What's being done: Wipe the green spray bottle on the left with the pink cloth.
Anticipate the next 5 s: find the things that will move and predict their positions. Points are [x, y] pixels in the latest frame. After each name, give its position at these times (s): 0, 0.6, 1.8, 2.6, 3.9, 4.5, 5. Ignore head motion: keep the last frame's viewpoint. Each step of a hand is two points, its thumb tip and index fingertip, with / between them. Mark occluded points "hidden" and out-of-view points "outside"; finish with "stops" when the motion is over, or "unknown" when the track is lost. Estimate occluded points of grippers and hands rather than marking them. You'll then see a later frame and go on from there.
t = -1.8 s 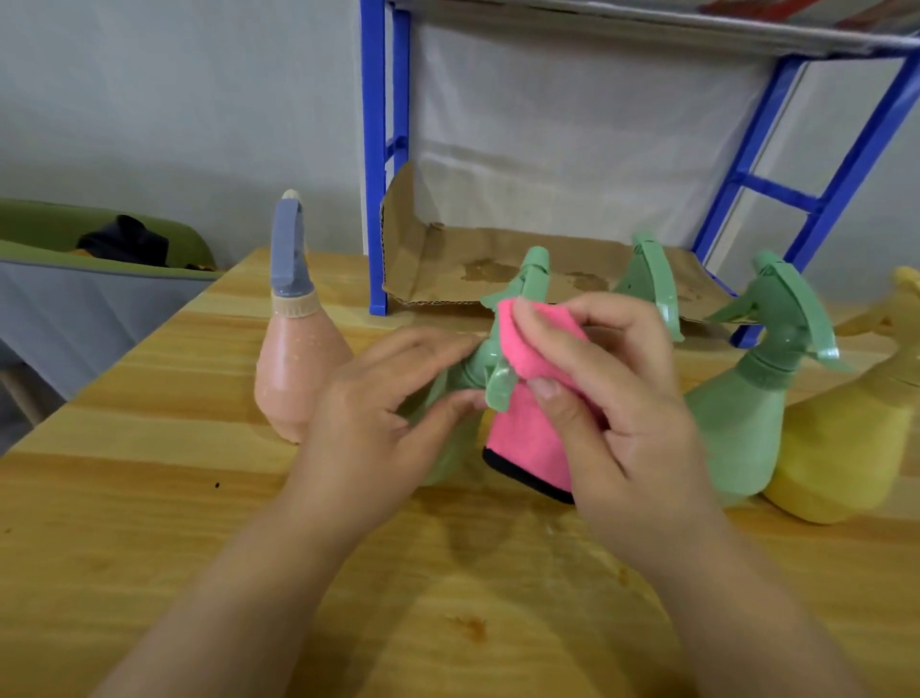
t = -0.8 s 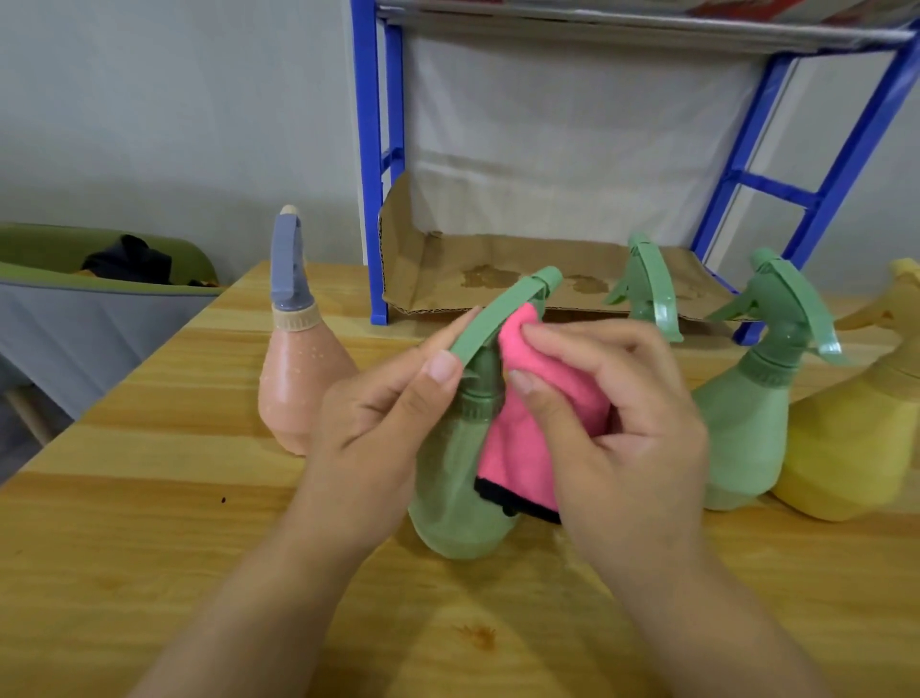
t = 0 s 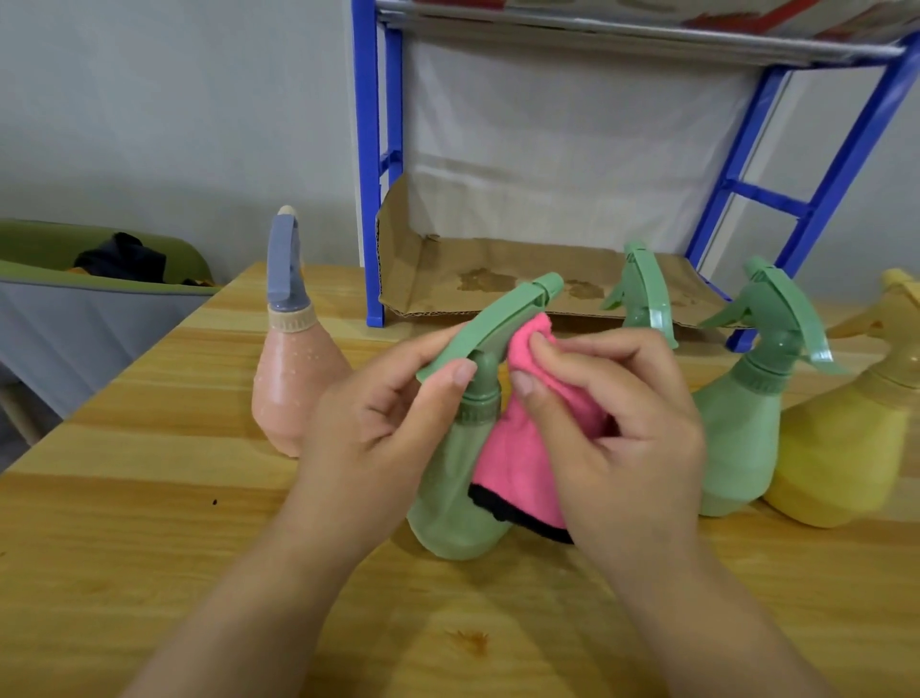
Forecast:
green spray bottle: [466, 432] [446, 432] [439, 432] [453, 422] [463, 327] [467, 337] [443, 336]
pink cloth with black trim: [520, 446] [520, 442] [530, 493] [529, 475] [464, 470] [472, 488] [468, 462]
left hand: [470, 358]/[502, 306] [454, 356]/[466, 305] [427, 346]/[427, 280] [450, 353]/[467, 287] [446, 351]/[474, 362] [477, 371]/[479, 322] [473, 362]/[476, 328]
right hand: [522, 369]/[534, 333] [519, 363]/[539, 315] [531, 401]/[518, 410] [524, 383]/[519, 331] [451, 395]/[466, 354] [466, 401]/[478, 373] [481, 380]/[499, 330]

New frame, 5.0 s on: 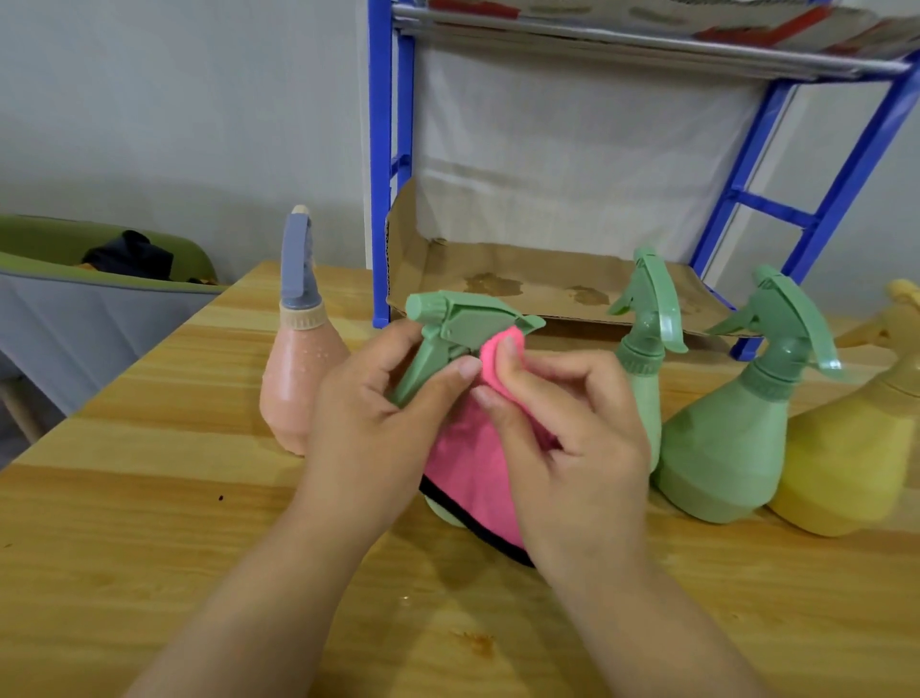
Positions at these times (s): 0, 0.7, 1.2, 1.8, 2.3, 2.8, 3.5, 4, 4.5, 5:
green spray bottle: [457, 334] [465, 403] [478, 358] [492, 361] [478, 438] [480, 374] [468, 391] [467, 399] [459, 372] [469, 350]
pink cloth with black trim: [477, 461] [496, 483] [492, 488] [505, 472] [516, 475] [494, 477] [498, 475] [505, 461] [493, 450] [484, 427]
left hand: [486, 360]/[489, 327] [462, 352]/[425, 314] [496, 388]/[452, 294] [499, 387]/[518, 343] [505, 390]/[513, 341] [502, 390]/[498, 360] [489, 405]/[482, 340] [484, 427]/[486, 361] [483, 393]/[471, 339] [483, 379]/[469, 327]
right hand: [492, 380]/[511, 331] [502, 399]/[505, 369] [485, 403]/[497, 356] [512, 381]/[527, 347] [527, 378]/[488, 356] [495, 404]/[494, 361] [499, 404]/[496, 355] [514, 398]/[512, 356] [502, 393]/[504, 334] [497, 389]/[512, 297]

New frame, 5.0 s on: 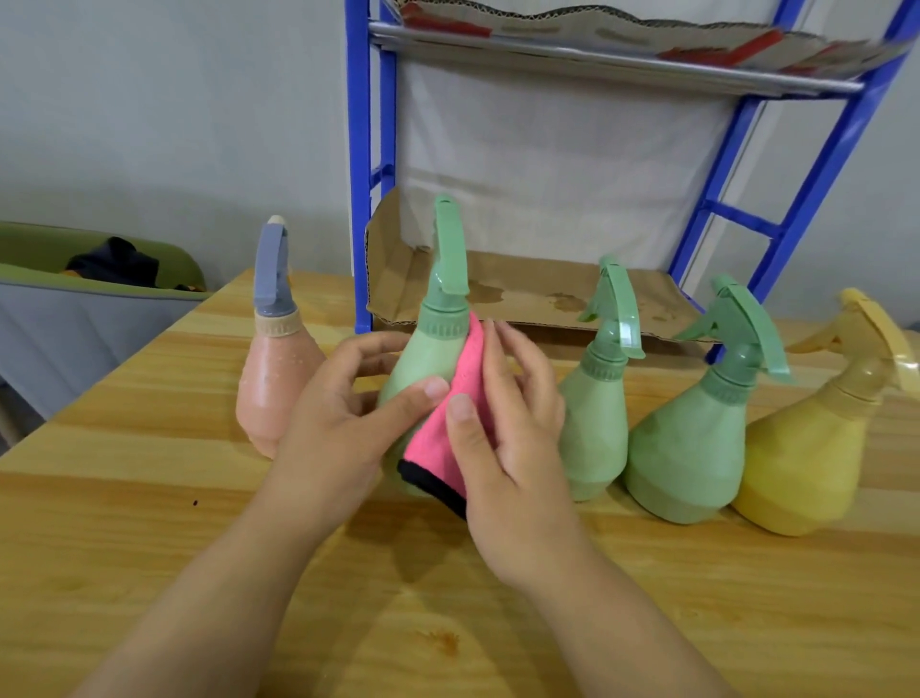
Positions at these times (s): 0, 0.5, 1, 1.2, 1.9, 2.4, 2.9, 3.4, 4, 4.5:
green spray bottle: [433, 357] [464, 372] [479, 371] [479, 363] [492, 355] [499, 369] [499, 372] [504, 370] [501, 365] [476, 370]
pink cloth with black trim: [446, 432] [502, 415] [523, 413] [517, 411] [514, 411] [533, 417] [538, 418] [531, 420] [552, 428] [514, 427]
left hand: [444, 385]/[434, 335] [480, 435]/[462, 335] [452, 401]/[466, 340] [461, 422]/[450, 341] [482, 425]/[463, 335] [480, 437]/[479, 346] [486, 471]/[489, 353] [491, 465]/[486, 349] [461, 468]/[460, 352] [489, 489]/[489, 369]
right hand: [456, 394]/[476, 306] [525, 353]/[505, 316] [545, 349]/[497, 325] [547, 345]/[503, 315] [543, 349]/[537, 293] [556, 357]/[510, 344] [556, 347]/[526, 311] [551, 351]/[544, 307] [549, 357]/[543, 297] [520, 379]/[519, 310]

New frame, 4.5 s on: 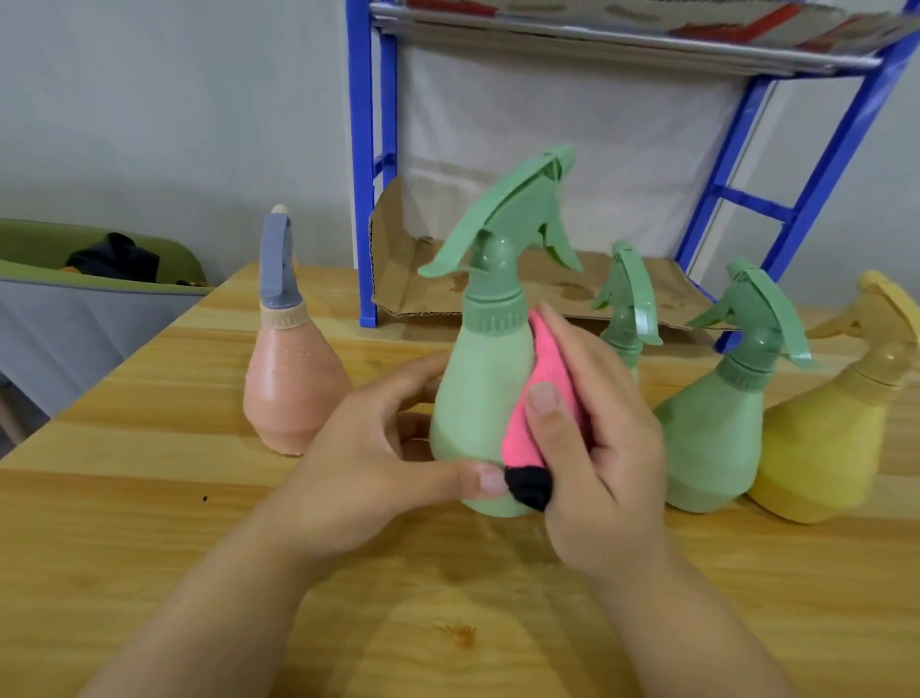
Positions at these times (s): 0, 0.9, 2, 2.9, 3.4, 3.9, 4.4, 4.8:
green spray bottle: [490, 360] [460, 307] [466, 314] [489, 309] [463, 306] [444, 309] [427, 288] [439, 306]
pink cloth with black trim: [532, 417] [554, 410] [511, 417] [558, 420] [530, 408] [517, 404] [478, 466] [501, 445]
left hand: [508, 481]/[502, 358] [474, 393]/[480, 324] [478, 399]/[469, 337] [455, 368]/[475, 330] [460, 376]/[466, 325] [468, 385]/[465, 325] [491, 378]/[437, 292] [487, 399]/[448, 308]
right hand: [538, 367]/[534, 297] [564, 337]/[524, 297] [526, 370]/[523, 309] [595, 335]/[521, 329] [574, 356]/[543, 298] [543, 370]/[543, 293] [520, 375]/[446, 418] [545, 376]/[476, 382]

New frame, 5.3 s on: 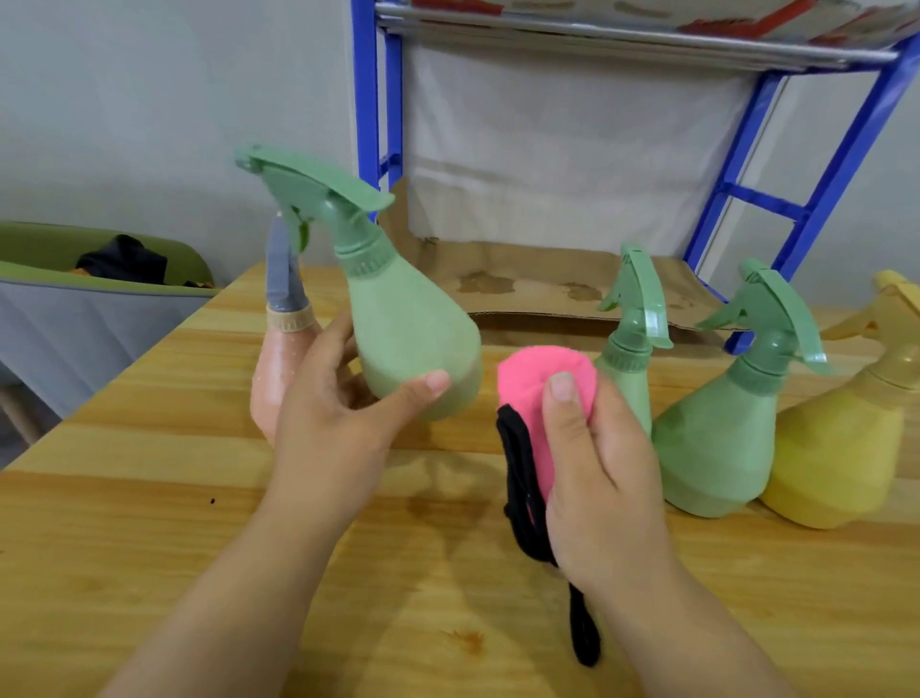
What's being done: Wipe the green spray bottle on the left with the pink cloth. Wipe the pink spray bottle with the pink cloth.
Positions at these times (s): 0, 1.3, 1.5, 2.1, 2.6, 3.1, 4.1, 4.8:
green spray bottle: [395, 309] [503, 371] [515, 334] stops
pink cloth with black trim: [535, 425] [546, 416] [527, 427] [475, 452] [494, 481] [493, 476] [450, 439] [454, 385]
pink spray bottle with blue-grey trigger head: [286, 353] [286, 353] [286, 353] [293, 351] [310, 400] [369, 488] [344, 499] [347, 471]
left hand: [461, 382]/[396, 296] [478, 422]/[470, 372] [456, 407]/[447, 373] [323, 317]/[270, 285] [333, 341]/[311, 312] [400, 425]/[389, 381] [394, 434]/[411, 384] [401, 396]/[389, 343]
right hand: [552, 371]/[527, 432] [562, 381]/[534, 410] [539, 387]/[507, 406] [472, 419]/[448, 396] [514, 392]/[458, 390] [491, 419]/[480, 355] [431, 365]/[385, 335] [433, 297]/[394, 257]

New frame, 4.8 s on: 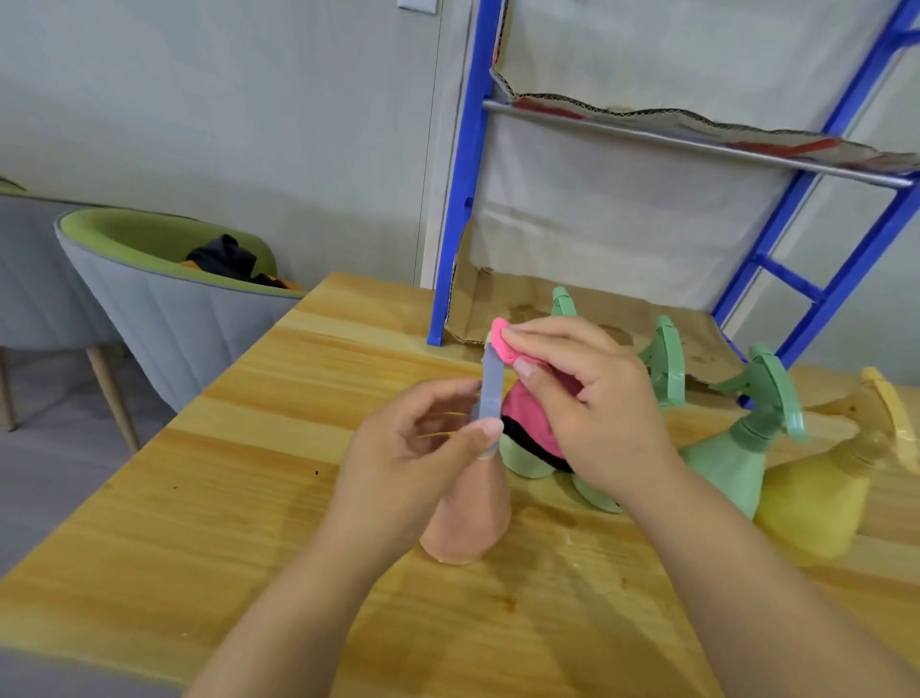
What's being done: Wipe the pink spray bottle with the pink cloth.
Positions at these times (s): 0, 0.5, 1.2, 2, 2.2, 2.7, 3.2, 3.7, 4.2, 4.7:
pink cloth with black trim: [529, 417] [503, 506] [502, 509] [523, 480] [505, 502] [540, 480] [549, 482] [558, 497] [600, 464] [578, 508]
pink spray bottle with blue-grey trigger head: [477, 468] [468, 468] [473, 474] [486, 474] [477, 476] [494, 479] [488, 476] [489, 476] [491, 473] [479, 468]
left hand: [501, 423]/[490, 384] [477, 419]/[509, 397] [486, 417]/[517, 400] [495, 411]/[519, 387] [493, 407]/[514, 385] [512, 407]/[528, 382] [502, 399]/[522, 374] [503, 404]/[531, 373] [498, 399]/[534, 362] [482, 390]/[521, 364]
right hand: [522, 355]/[498, 325] [501, 440]/[495, 405] [504, 451]/[501, 419] [528, 421]/[530, 392] [511, 445]/[509, 419] [551, 432]/[553, 400] [546, 410]/[551, 378] [534, 433]/[554, 432] [589, 388]/[594, 367] [554, 435]/[560, 426]

